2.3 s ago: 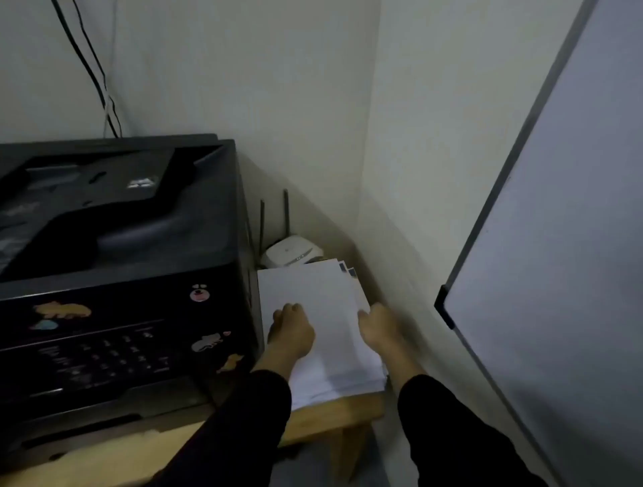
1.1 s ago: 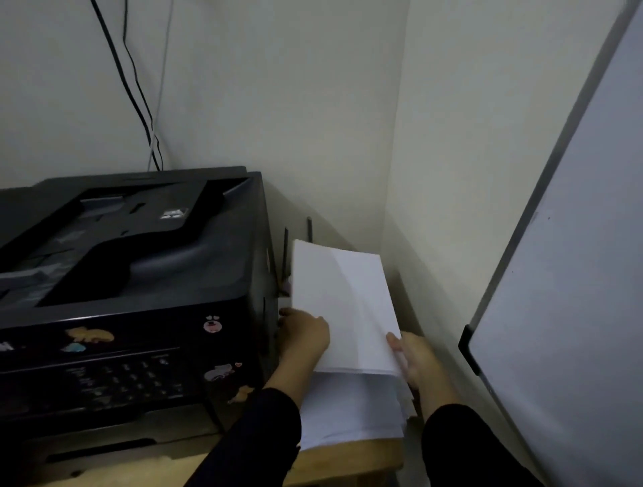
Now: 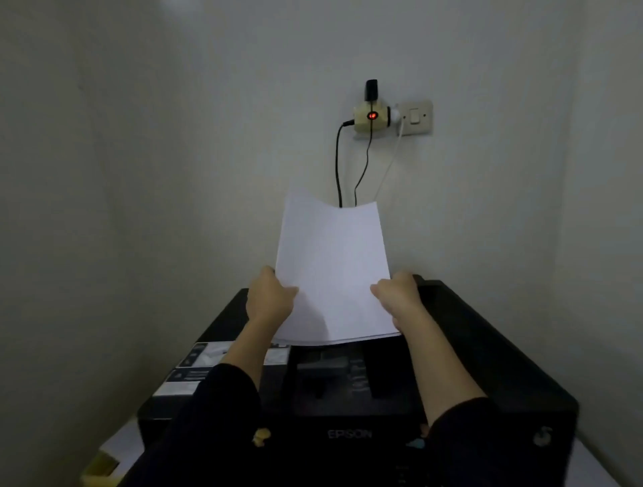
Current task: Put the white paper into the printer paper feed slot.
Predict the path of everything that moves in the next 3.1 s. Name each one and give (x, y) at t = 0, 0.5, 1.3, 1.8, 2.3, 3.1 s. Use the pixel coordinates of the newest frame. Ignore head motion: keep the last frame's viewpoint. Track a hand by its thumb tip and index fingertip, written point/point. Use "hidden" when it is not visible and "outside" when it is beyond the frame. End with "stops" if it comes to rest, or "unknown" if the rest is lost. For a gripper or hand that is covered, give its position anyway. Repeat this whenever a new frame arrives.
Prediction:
stack of white paper: (334, 273) (272, 244) (266, 244) (266, 245) (256, 257) (254, 339)
left hand: (293, 285)/(278, 281) (241, 277)/(229, 269) (223, 246)/(213, 239) (228, 271)/(219, 273) (199, 261)/(201, 260) (214, 326)/(196, 311)
right hand: (377, 290)/(377, 288) (304, 269)/(315, 256) (304, 252)/(316, 245) (301, 263)/(307, 258) (303, 257)/(301, 264) (295, 318)/(307, 315)

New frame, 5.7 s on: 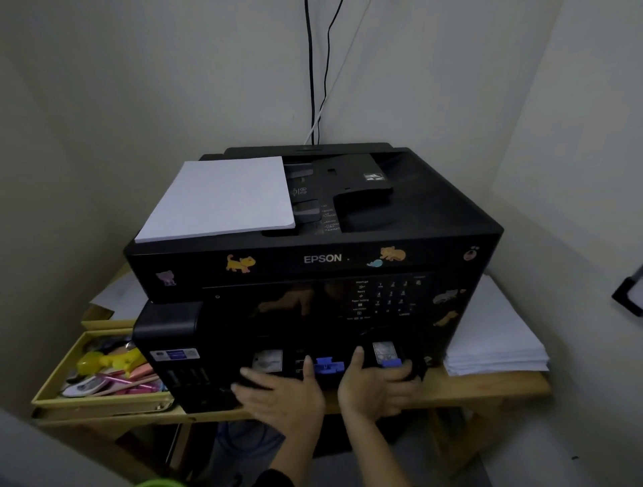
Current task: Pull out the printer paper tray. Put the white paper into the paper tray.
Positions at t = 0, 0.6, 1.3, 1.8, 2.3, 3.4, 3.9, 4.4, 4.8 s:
stack of white paper: (226, 195) (226, 195) (226, 195) (226, 195) (226, 195) (230, 195) (234, 195) (233, 143) (208, 99)
black printer paper tray: (327, 365) (328, 369) (329, 406) (332, 440) (334, 442) hidden hidden hidden hidden
left hand: (308, 357)/(241, 375) (319, 364)/(283, 353) (331, 467)/(297, 451) outside outside (207, 187)/(197, 184) (205, 192)/(196, 195) (177, 124)/(173, 135) (157, 110)/(136, 98)
right hand: (354, 350)/(407, 362) (334, 360)/(358, 353) (346, 451)/(359, 430) outside outside (288, 175)/(286, 183) (272, 168)/(271, 179) (288, 130)/(291, 135) (265, 117)/(274, 102)

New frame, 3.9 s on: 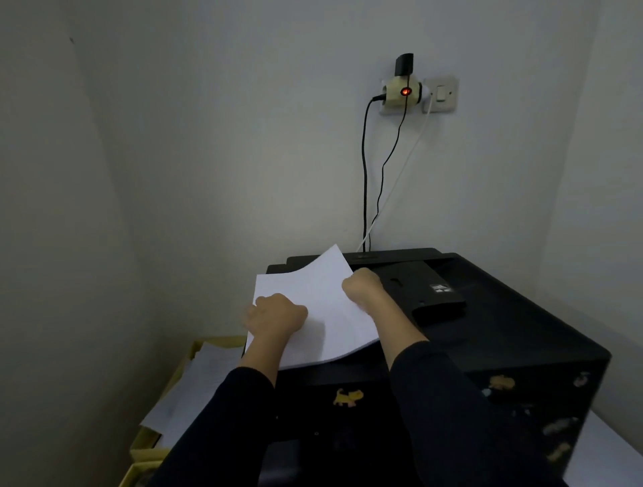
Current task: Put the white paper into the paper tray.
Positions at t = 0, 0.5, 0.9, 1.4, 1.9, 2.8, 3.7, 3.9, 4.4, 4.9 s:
stack of white paper: (313, 311) (319, 266) (305, 234) (308, 235) (374, 250) outside outside outside outside outside
left hand: (294, 313)/(280, 314) (276, 254)/(267, 261) (269, 248)/(248, 237) (272, 256)/(258, 259) (318, 257)/(302, 246) outside outside outside outside outside
right hand: (351, 286)/(348, 295) (372, 256)/(370, 257) (356, 248)/(359, 233) (351, 248)/(363, 237) (434, 257)/(438, 261) outside outside outside outside outside

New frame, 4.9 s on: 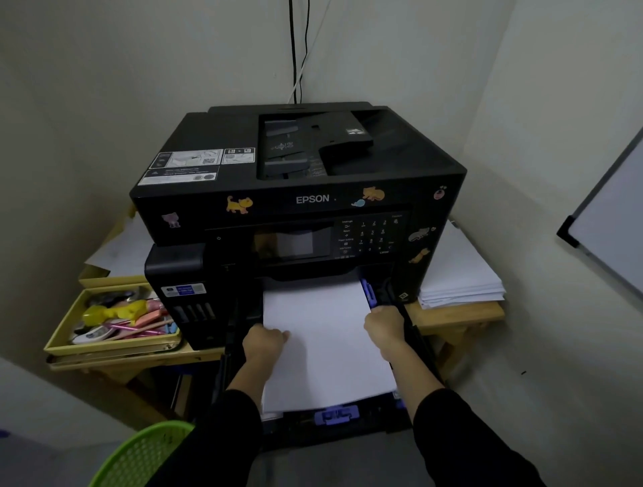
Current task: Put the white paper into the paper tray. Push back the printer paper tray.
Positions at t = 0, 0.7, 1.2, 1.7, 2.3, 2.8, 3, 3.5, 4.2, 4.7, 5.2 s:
stack of white paper: (321, 339) (320, 341) (320, 339) (320, 338) (320, 340) (314, 302) (318, 296) (318, 296) (318, 296) hidden hidden
black printer paper tray: (327, 362) (327, 362) (327, 362) (327, 362) (328, 363) (319, 318) (317, 318) (320, 315) (316, 294) (317, 289) (313, 285)
left hand: (287, 332)/(272, 336) (270, 350)/(263, 357) (301, 410)/(263, 339) (314, 411)/(285, 342) (315, 428)/(314, 357) (308, 341)/(278, 299) (295, 326)/(231, 314) (266, 265)/(279, 300) (252, 235)/(279, 252) (252, 244)/(271, 257) (253, 244)/(278, 264)
right hand: (374, 322)/(375, 321) (367, 329)/(373, 329) (372, 398)/(366, 327) (357, 396)/(353, 335) (360, 420)/(334, 353) (341, 339)/(341, 291) (352, 325)/(381, 279) (379, 259)/(370, 301) (377, 228)/(354, 260) (376, 233)/(365, 249) (381, 245)/(364, 273)

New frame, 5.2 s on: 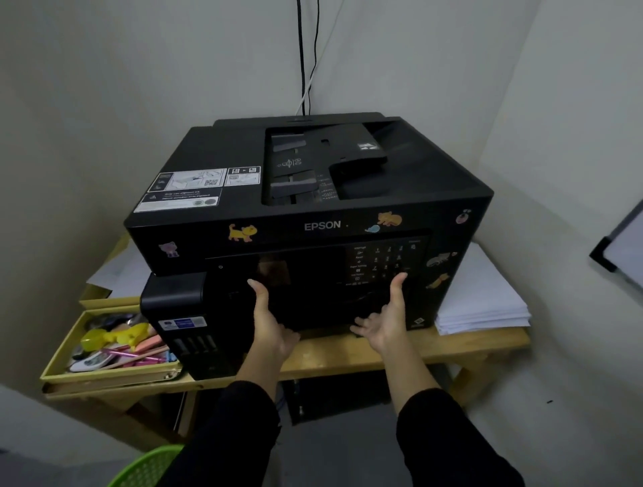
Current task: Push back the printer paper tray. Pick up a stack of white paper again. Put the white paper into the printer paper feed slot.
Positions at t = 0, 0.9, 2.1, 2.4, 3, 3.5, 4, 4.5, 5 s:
stack of white paper: (480, 291) (465, 271) (481, 237) (500, 190) (380, 123) (249, 53) (228, 57) (231, 57) (222, 56)
left hand: (258, 273)/(285, 289) (483, 294)/(460, 285) (473, 241)/(444, 219) (491, 172)/(480, 177) (349, 117)/(328, 114) (205, 85)/(189, 75) (186, 90)/(169, 90) (166, 55)/(151, 52) (166, 66)/(147, 58)
right hand: (397, 272)/(377, 298) (510, 286)/(512, 285) (515, 262)/(513, 270) (522, 226)/(515, 231) (428, 133)/(428, 135) (297, 95)/(292, 91) (271, 89)/(286, 77) (270, 72)/(285, 75) (262, 81)/(279, 68)

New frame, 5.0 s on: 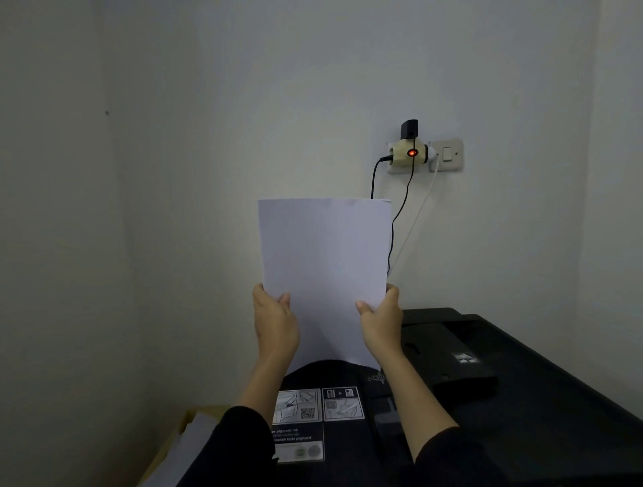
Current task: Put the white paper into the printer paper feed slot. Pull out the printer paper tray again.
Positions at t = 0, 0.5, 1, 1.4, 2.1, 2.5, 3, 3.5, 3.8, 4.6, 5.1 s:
stack of white paper: (327, 282) (325, 282) (323, 279) (322, 303) (322, 383) (316, 384) stops
left hand: (281, 293)/(264, 285) (282, 306)/(278, 313) (277, 315)/(276, 320) (266, 316)/(260, 316) (259, 385)/(247, 386) (335, 354)/(291, 327) outside outside outside outside outside
right hand: (361, 301)/(375, 288) (361, 309)/(367, 300) (363, 314)/(368, 307) (373, 315)/(372, 313) (363, 381)/(374, 368) (397, 354)/(407, 329) outside outside outside outside outside

